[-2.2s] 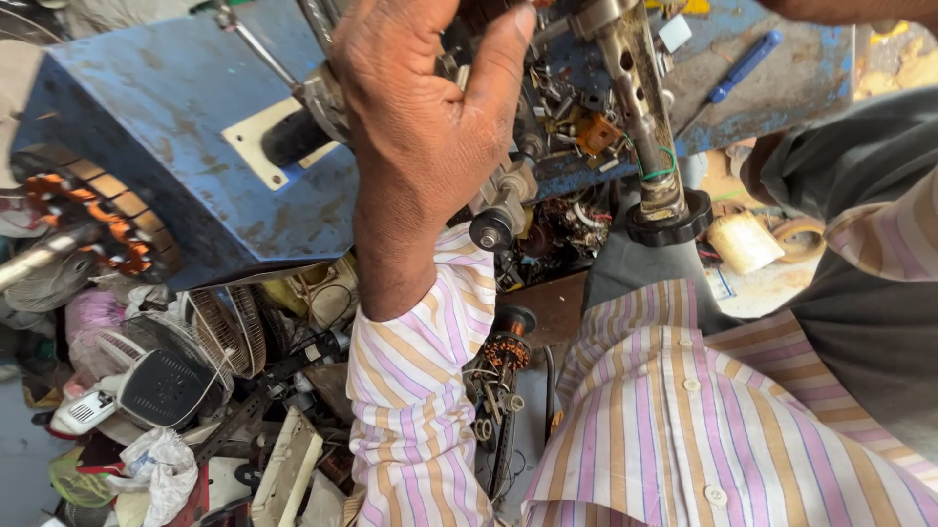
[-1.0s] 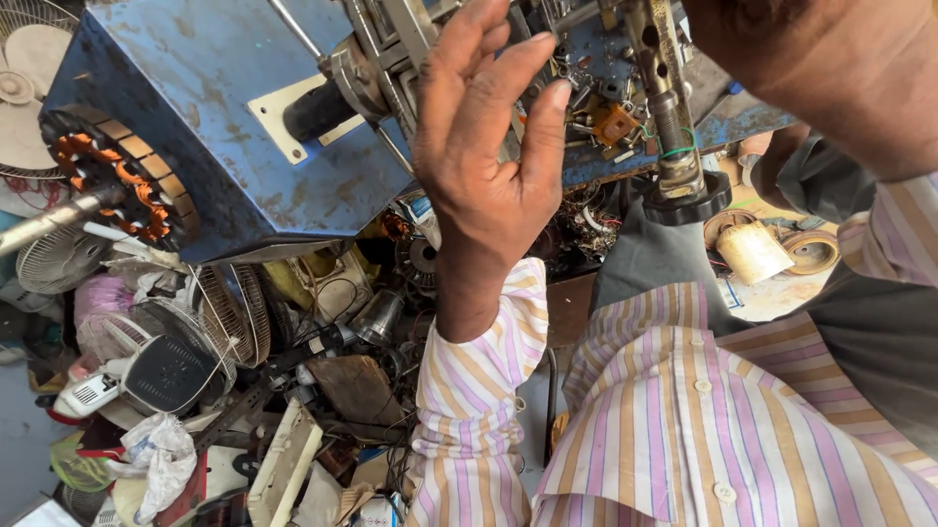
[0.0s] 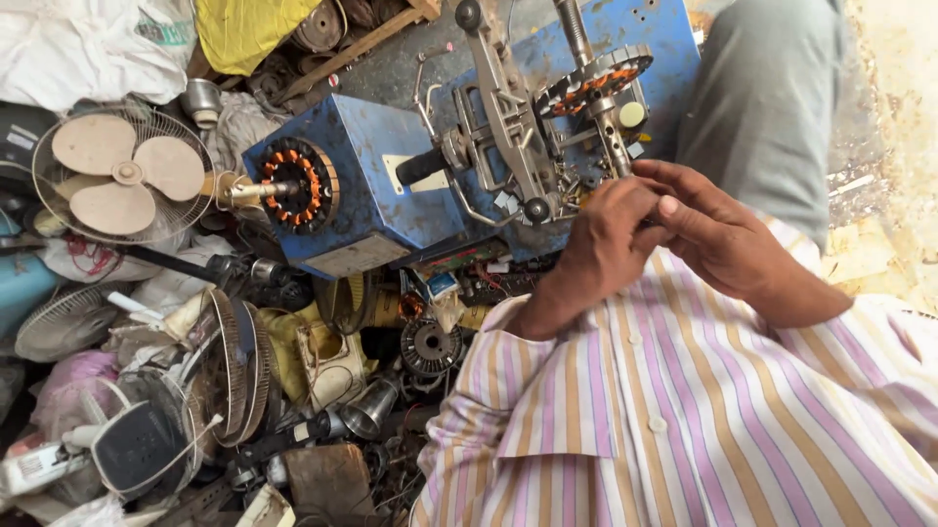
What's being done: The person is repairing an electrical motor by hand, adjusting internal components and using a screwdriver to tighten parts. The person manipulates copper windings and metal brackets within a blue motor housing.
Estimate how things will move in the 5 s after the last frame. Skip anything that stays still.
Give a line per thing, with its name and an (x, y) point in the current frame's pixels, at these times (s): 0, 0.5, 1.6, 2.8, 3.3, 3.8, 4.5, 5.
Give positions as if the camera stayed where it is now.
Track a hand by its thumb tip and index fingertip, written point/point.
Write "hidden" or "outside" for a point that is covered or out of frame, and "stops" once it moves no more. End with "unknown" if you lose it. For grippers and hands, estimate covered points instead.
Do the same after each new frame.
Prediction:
copper-wound stator with white slot insulation: (594, 82) (594, 82) (594, 82) (614, 123) (591, 141) (620, 118) stops
small white insulation paper piece: hidden (656, 173) (657, 143) hidden hidden hidden hidden hidden
small white insulation paper piece: hidden hidden hidden hidden hidden (515, 295) (637, 189) (632, 145)
left hand: (666, 227)/(660, 212) (642, 173)/(648, 153) (646, 126)/(654, 110) (546, 276)/(550, 264) (506, 260)/(499, 255) (516, 294)/(512, 287) (637, 211)/(633, 192) (619, 151)/(620, 134)
right hand: (675, 202)/(641, 177) (679, 180)/(669, 163) (665, 154)/(682, 131) (641, 164)/(670, 76) (614, 190)/(633, 121) (611, 243)/(607, 234) (652, 187)/(651, 183) (635, 158)/(646, 135)

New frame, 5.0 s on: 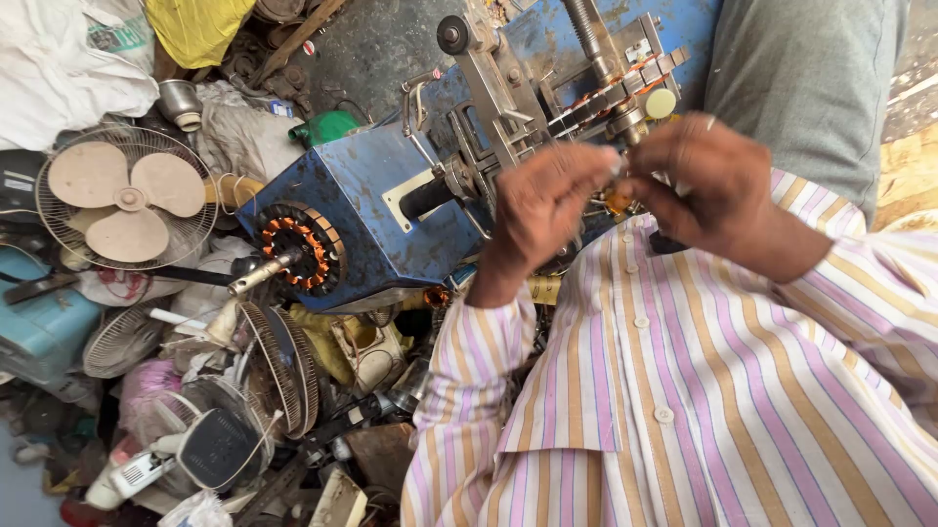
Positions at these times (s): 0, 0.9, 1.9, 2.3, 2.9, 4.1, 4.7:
copper-wound stator with white slot insulation: (619, 91) (623, 91) hidden hidden hidden (606, 117) (627, 96)
small white insulation paper piece: (616, 167) (630, 72) hidden hidden hidden hidden hidden
small white insulation paper piece: hidden hidden hidden hidden (606, 239) (646, 197) hidden
left hand: (601, 170)/(601, 152) (624, 70)/(637, 60) (531, 231)/(515, 221) (518, 235)/(514, 225) (595, 242)/(594, 230) (640, 213)/(637, 201) (644, 57)/(652, 47)
right hand: (619, 184)/(631, 157) (637, 127)/(686, 24) unknown

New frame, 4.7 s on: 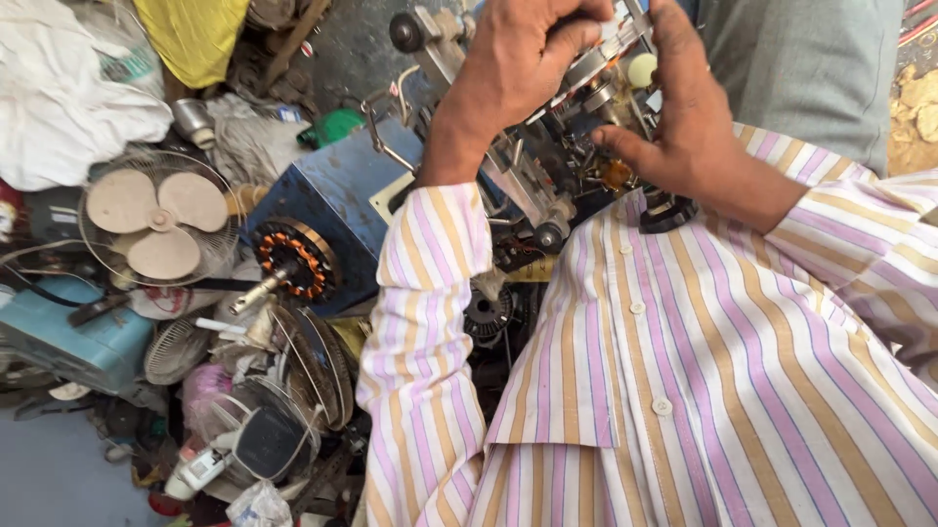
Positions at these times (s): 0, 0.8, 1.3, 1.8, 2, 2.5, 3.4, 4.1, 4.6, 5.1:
copper-wound stator with white slot insulation: (586, 70) (571, 80) (579, 85) (571, 97) (568, 102) (559, 114) (559, 114) (590, 84) (605, 92) (604, 85)
small white insulation paper piece: hidden hidden hidden hidden (640, 184) (589, 270) (602, 234) (535, 102) hidden hidden
left hand: (596, 25)/(601, 13) (592, 39)/(593, 44) (545, 308)/(543, 302) (544, 236)/(533, 231) (552, 249)/(542, 250) (578, 288)/(577, 280) (604, 251)/(596, 242) (521, 110)/(522, 98) unknown
right hand: (598, 134)/(661, 6) (590, 146)/(642, 22) (612, 133)/(600, 62) (631, 162)/(641, 97) (638, 195)/(637, 174) (608, 263)/(597, 253) (620, 242)/(624, 221) (610, 144)/(643, 45) (619, 157)/(655, 62) (622, 147)/(647, 61)

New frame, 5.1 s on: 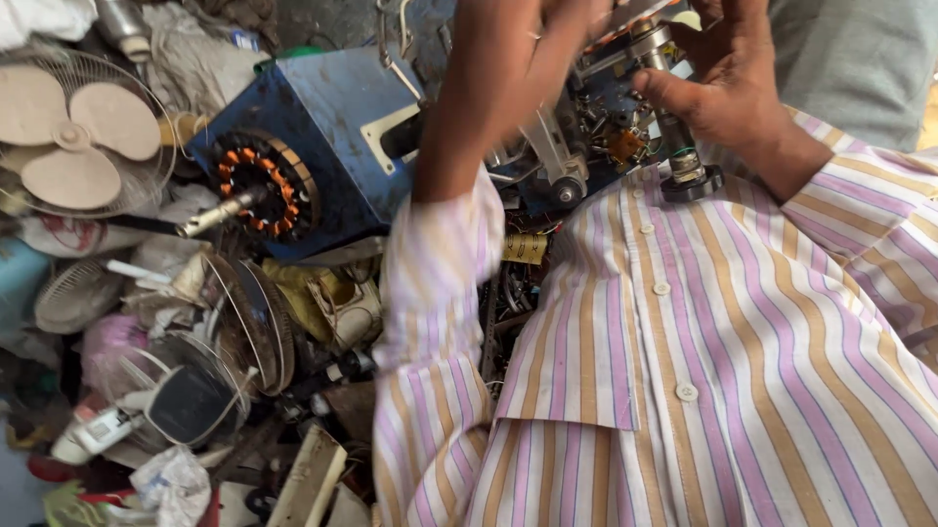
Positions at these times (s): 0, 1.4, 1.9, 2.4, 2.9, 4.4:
copper-wound stator with white slot insulation: (630, 21) outside outside outside outside (656, 3)
small white insulation paper piece: hidden (590, 214) (627, 147) (657, 148) (647, 135) hidden
right hand: (640, 88)/outside (615, 218)/(613, 225) (643, 154)/(641, 142) (684, 147)/(681, 125) (648, 142)/(676, 110) (666, 66)/outside

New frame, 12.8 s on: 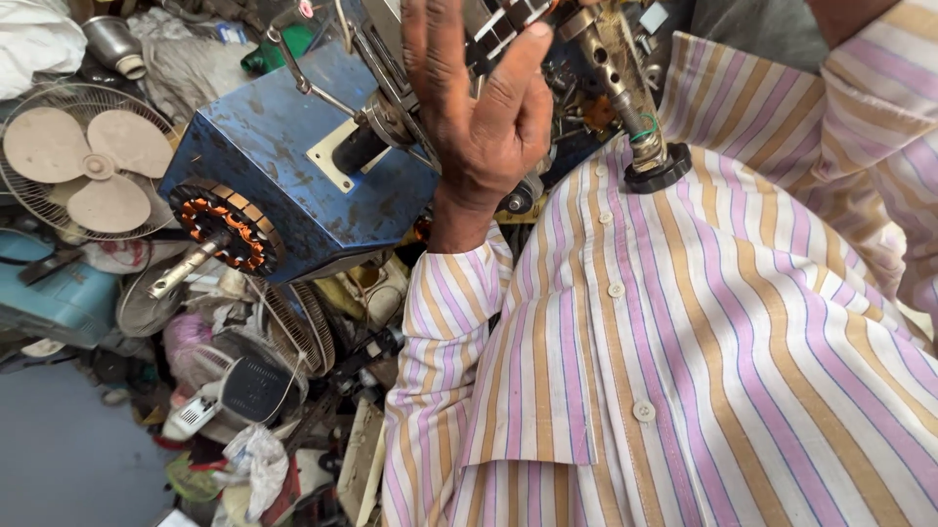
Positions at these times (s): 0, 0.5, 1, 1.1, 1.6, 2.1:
copper-wound stator with white slot insulation: (506, 26) (547, 6) (609, 5) (621, 5) (609, 14) (603, 17)
left hand: (528, 51)/(546, 25) (552, 14)/outside (557, 72)/(549, 22) (549, 84)/(530, 29) (559, 89)/(529, 41) (546, 80)/(529, 49)

